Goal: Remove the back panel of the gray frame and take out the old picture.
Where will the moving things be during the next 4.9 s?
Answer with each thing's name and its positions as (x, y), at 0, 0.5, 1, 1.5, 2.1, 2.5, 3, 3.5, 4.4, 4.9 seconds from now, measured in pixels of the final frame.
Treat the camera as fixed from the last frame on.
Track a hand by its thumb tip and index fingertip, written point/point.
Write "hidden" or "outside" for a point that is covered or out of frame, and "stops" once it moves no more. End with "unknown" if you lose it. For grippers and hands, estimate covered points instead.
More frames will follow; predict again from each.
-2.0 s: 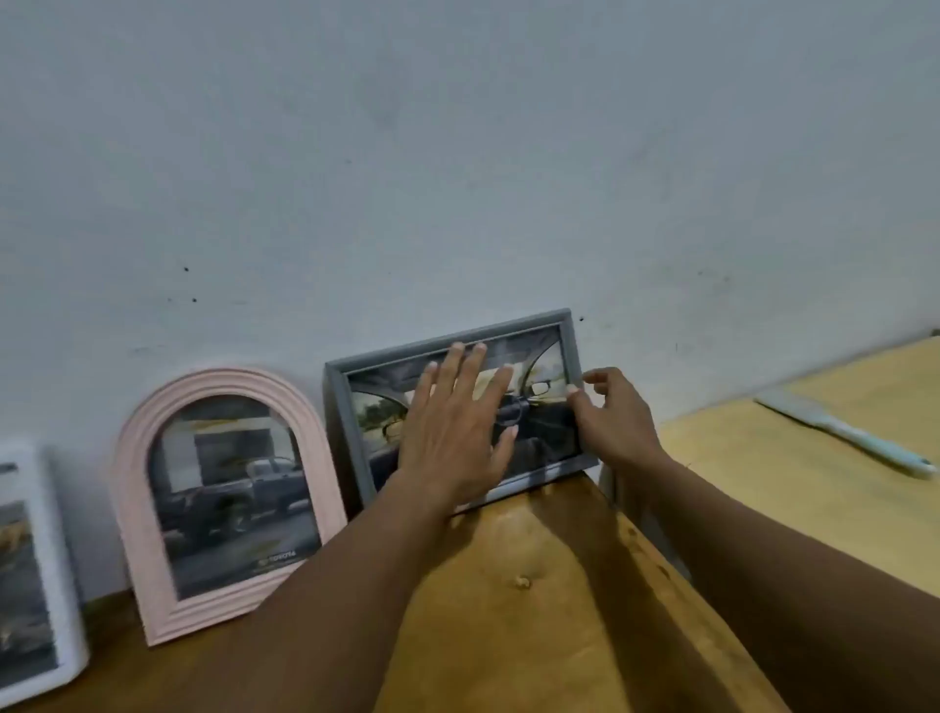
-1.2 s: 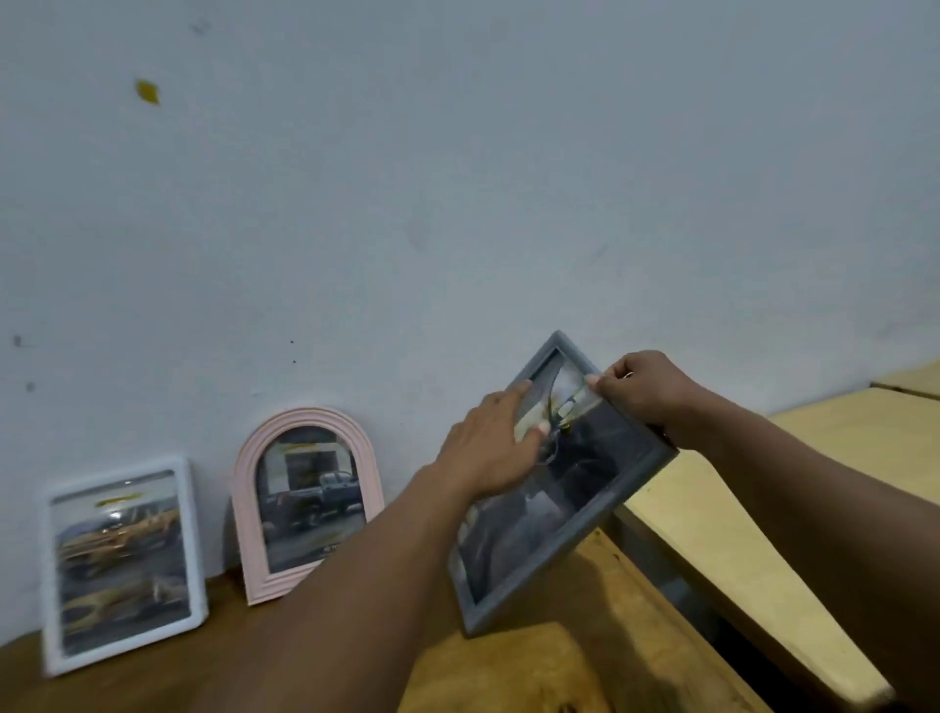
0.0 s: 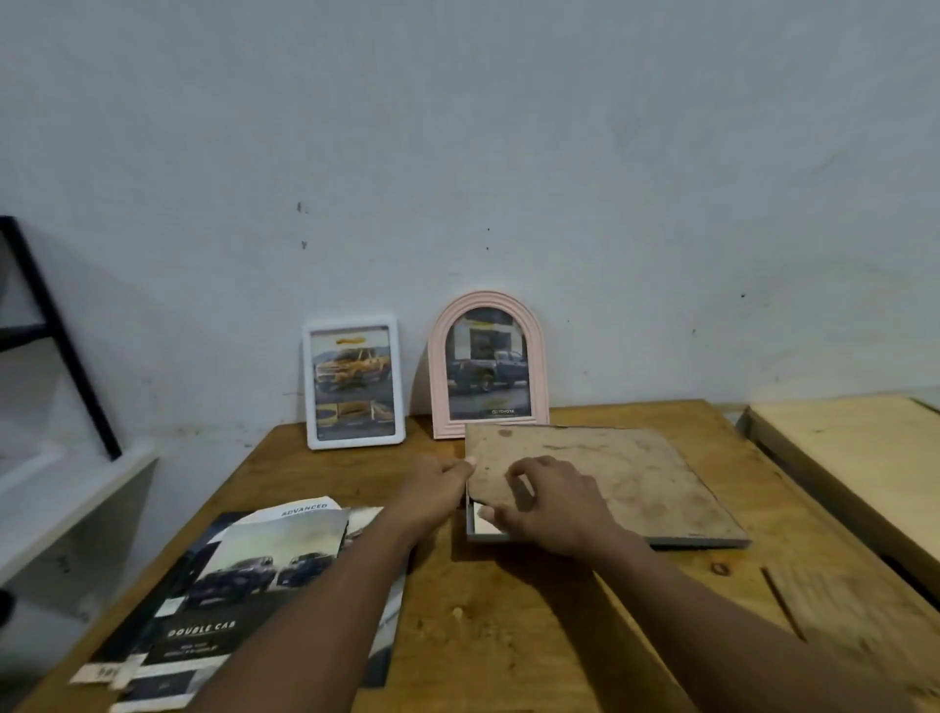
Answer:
gray picture frame: (599, 492) (592, 495) (592, 495) (592, 495) (592, 495) (592, 495) (592, 495) (592, 495) (579, 485) (496, 488)
brown back panel: (595, 482) (595, 489) (594, 488) (595, 474) (586, 457) (587, 456) (529, 429) (594, 588) (589, 652) (589, 652)
purple car advert sheet: hidden hidden hidden (584, 518) (584, 518) (584, 518) (584, 518) (584, 518) (579, 482) (496, 484)
left hand: (471, 457)/(483, 483) (477, 505)/(474, 463) (485, 519)/(475, 459) (478, 518)/(478, 461) (462, 455)/(473, 467) (482, 450)/(479, 415) (409, 447)/(412, 411) (459, 606)/(428, 558) (501, 521)/(482, 474) (431, 508)/(410, 496)
right hand: (481, 508)/(507, 474) (493, 515)/(512, 504) (506, 520)/(503, 507) (500, 475)/(500, 464) (500, 452)/(500, 444) (554, 435)/(564, 425) (617, 430)/(650, 403) (707, 589)/(721, 549) (662, 485)/(690, 483) (559, 497)/(595, 472)

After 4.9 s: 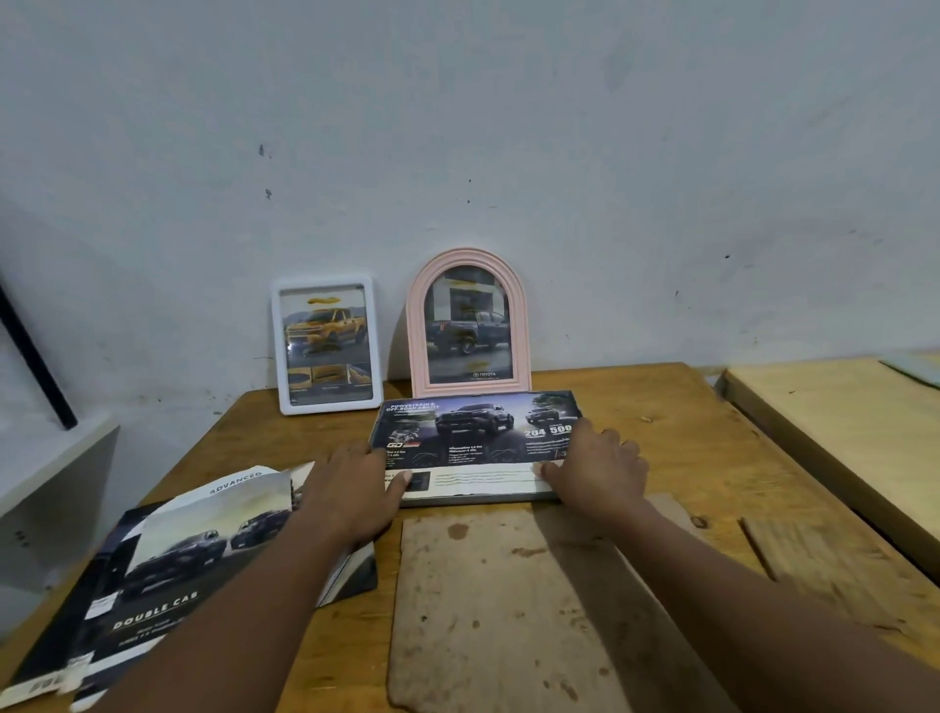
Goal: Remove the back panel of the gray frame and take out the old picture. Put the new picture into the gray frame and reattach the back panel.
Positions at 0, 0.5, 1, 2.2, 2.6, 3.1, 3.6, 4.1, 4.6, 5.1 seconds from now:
purple car advert sheet: (477, 445) (477, 444) (494, 438) (703, 441) stops
Hilux Travo car picture: (301, 537) (301, 537) (301, 537) (301, 537) (301, 537) (301, 537) (301, 537) (303, 518) (417, 435) (476, 446)
left hand: (410, 470)/(389, 459) (409, 468)/(394, 448) (434, 458)/(419, 439) (645, 453)/(626, 449) (648, 454)/(628, 444) (626, 444)/(604, 422) (341, 470)/(332, 448) (310, 518)/(308, 485) (349, 472)/(338, 451) (405, 463)/(394, 466)
right hand: (542, 457)/(577, 432) (564, 453)/(578, 420) (589, 402)/(583, 388) (681, 454)/(686, 434) (681, 450)/(686, 427) (662, 432)/(668, 407) (389, 462)/(390, 428) (333, 472)/(322, 449) (494, 372)/(486, 355) (552, 416)/(556, 409)

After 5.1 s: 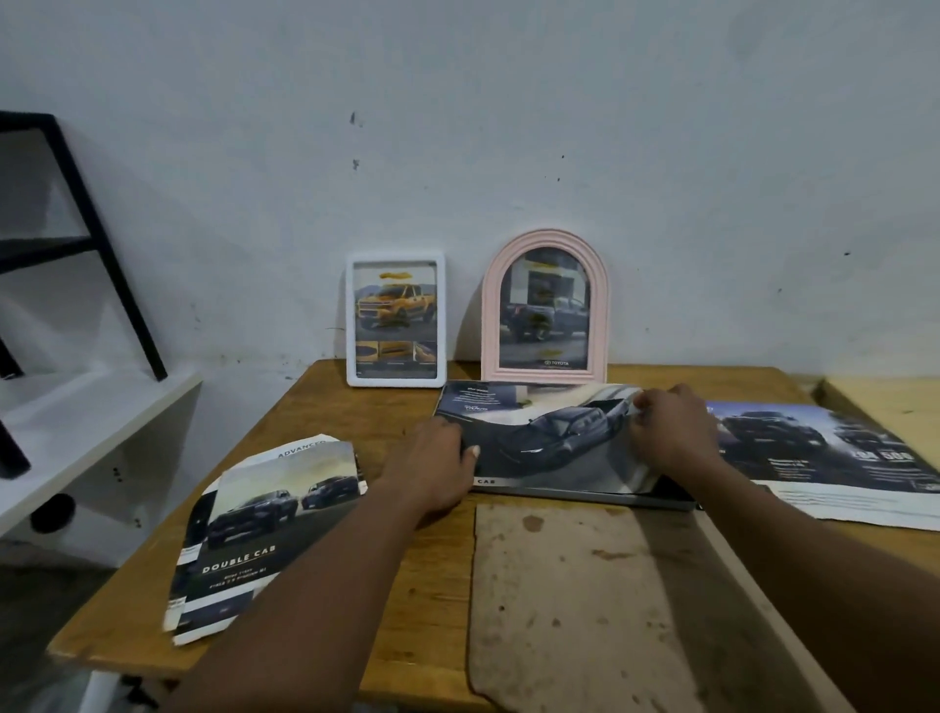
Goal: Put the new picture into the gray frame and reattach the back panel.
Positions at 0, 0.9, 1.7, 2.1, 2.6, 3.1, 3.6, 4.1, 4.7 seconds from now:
brown back panel: (632, 610) (632, 610) (648, 590) (652, 612) (571, 466) (544, 448) stops
Hilux Travo car picture: (551, 438) (544, 442) (557, 465) (557, 465) hidden hidden hidden hidden hidden
left hand: (477, 447)/(464, 449) (488, 447)/(466, 425) (511, 533)/(479, 508) (531, 589)/(510, 538) (487, 447)/(468, 407) (490, 421)/(470, 408) (475, 416)/(459, 402) (479, 422)/(458, 405) (501, 432)/(460, 404)
right hand: (634, 415)/(637, 407) (613, 439)/(622, 430) (764, 551)/(796, 527) (763, 583)/(804, 581) (648, 434)/(670, 426) (605, 410)/(622, 413) (610, 427)/(634, 414) (603, 435)/(624, 431) (586, 416)/(608, 391)

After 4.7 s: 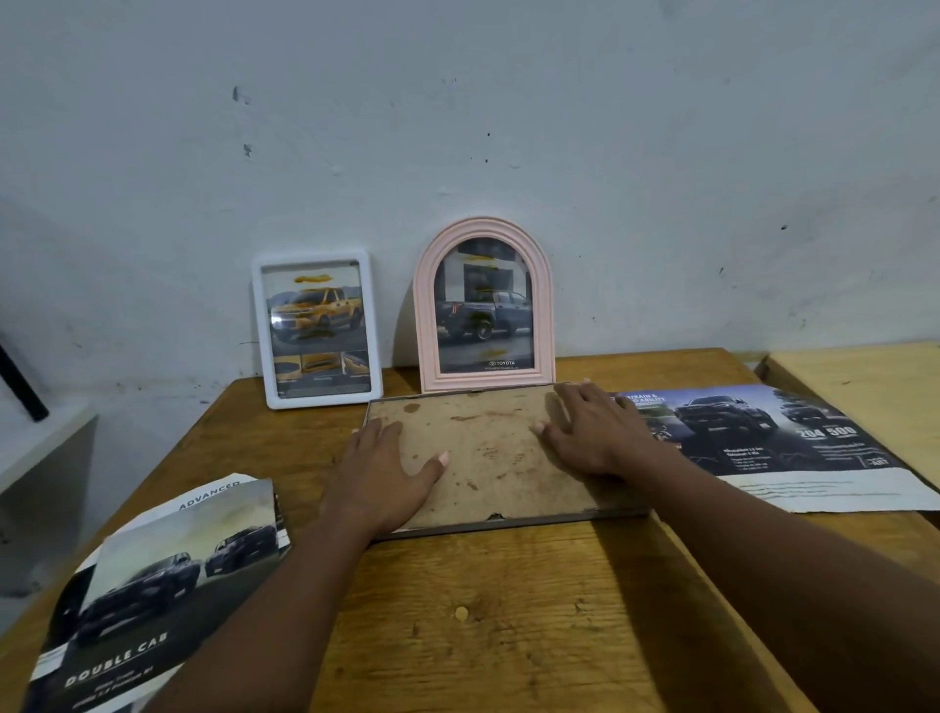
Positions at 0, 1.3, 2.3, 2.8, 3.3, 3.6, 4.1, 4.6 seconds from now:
gray picture frame: (492, 460) (492, 460) (492, 460) (495, 459) (502, 461) (503, 458) (545, 427) (582, 370)
brown back panel: (489, 454) (484, 453) (485, 452) (493, 451) (500, 449) (501, 446) (538, 412) (552, 359)
left hand: (444, 450)/(398, 419) (470, 489)/(414, 422) (448, 448)/(386, 421) (432, 444)/(390, 413) (422, 457)/(392, 425) (429, 449)/(403, 426) (467, 443)/(447, 427) (531, 221)/(549, 265)
right hand: (536, 423)/(557, 391) (502, 454)/(524, 421) (525, 444)/(557, 406) (583, 407)/(604, 394) (604, 424)/(617, 393) (600, 430)/(613, 395) (653, 359)/(657, 322) (589, 95)/(591, 139)

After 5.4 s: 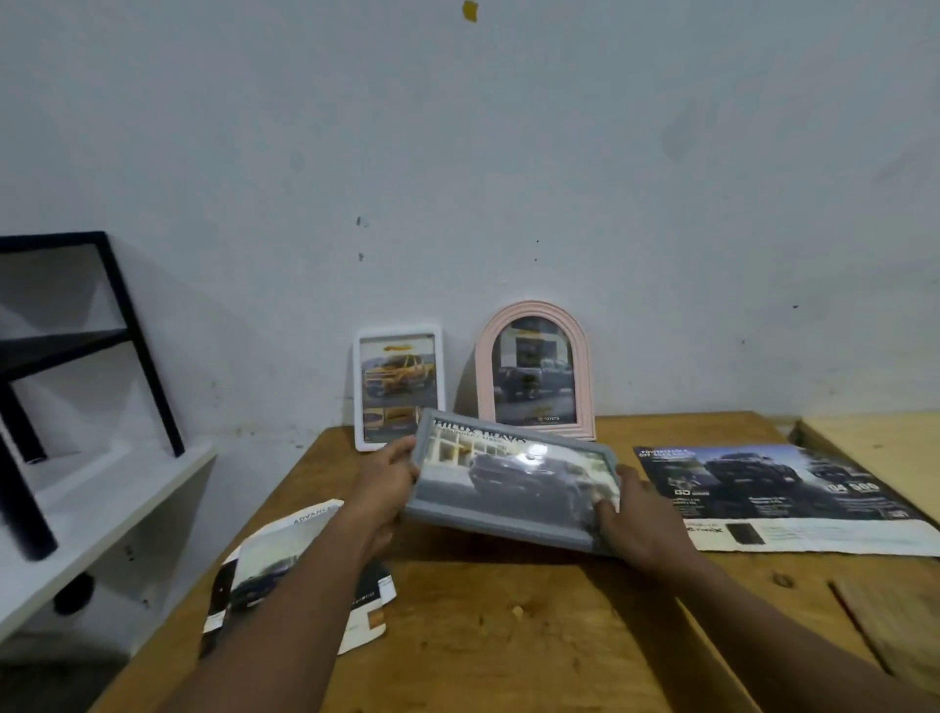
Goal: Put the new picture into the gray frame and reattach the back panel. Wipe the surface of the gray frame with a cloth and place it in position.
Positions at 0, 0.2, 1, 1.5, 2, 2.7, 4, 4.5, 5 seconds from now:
gray picture frame: (514, 482) (521, 509) (539, 502) stops
Hilux Travo car picture: (514, 479) (521, 506) (539, 500) stops
brown cloth: (896, 632) (896, 632) (857, 645) (856, 583) (546, 460) (469, 497) (482, 495) (532, 485) (500, 508)
left hand: (416, 473)/(425, 441) (445, 501)/(431, 484) (793, 591)/(759, 526) (727, 549)/(710, 502) (451, 481)/(445, 465) (451, 485)/(438, 441) (441, 473)/(442, 456) stops
right hand: (597, 497)/(617, 469) (594, 509)/(616, 476) (816, 572)/(823, 546) (852, 549)/(844, 540) (538, 449)/(535, 456) (463, 493)/(450, 474) (480, 502)/(480, 484) (550, 493)/(527, 482) (501, 510)/(503, 498)

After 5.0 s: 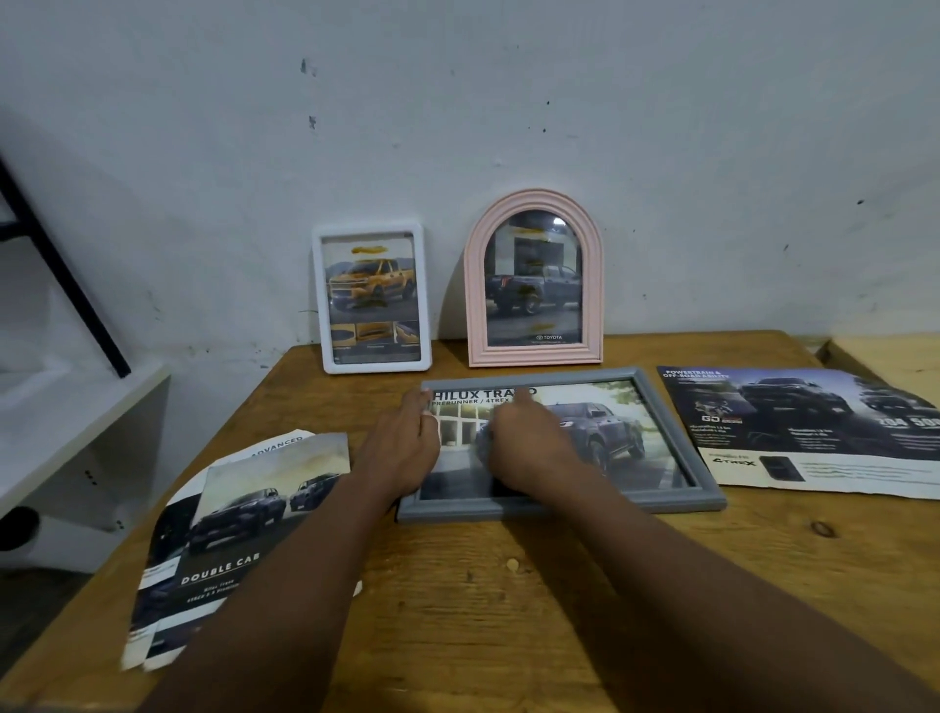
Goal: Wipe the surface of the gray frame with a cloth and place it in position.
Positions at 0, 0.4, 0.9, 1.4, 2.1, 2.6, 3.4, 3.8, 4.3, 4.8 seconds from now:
brown cloth: (492, 441) (528, 445) (453, 476) (530, 475) (640, 475) (671, 368) (669, 464) (554, 497) (595, 542) (438, 519)
left hand: (430, 407)/(431, 385) (426, 407)/(428, 382) (425, 409)/(427, 384) (429, 409)/(432, 386) (435, 411)/(432, 387) (569, 420)/(551, 378) (581, 429)/(581, 408) (552, 398)/(556, 389) (615, 528)/(606, 466) (433, 483)/(432, 445)
right hand: (495, 444)/(497, 430) (549, 454)/(522, 446) (467, 496)/(441, 473) (518, 492)/(543, 477) (677, 471)/(630, 476) (689, 355)/(679, 371) (691, 489)/(663, 466) (557, 515)/(549, 458) (630, 439)/(638, 422) (625, 451)/(632, 424)

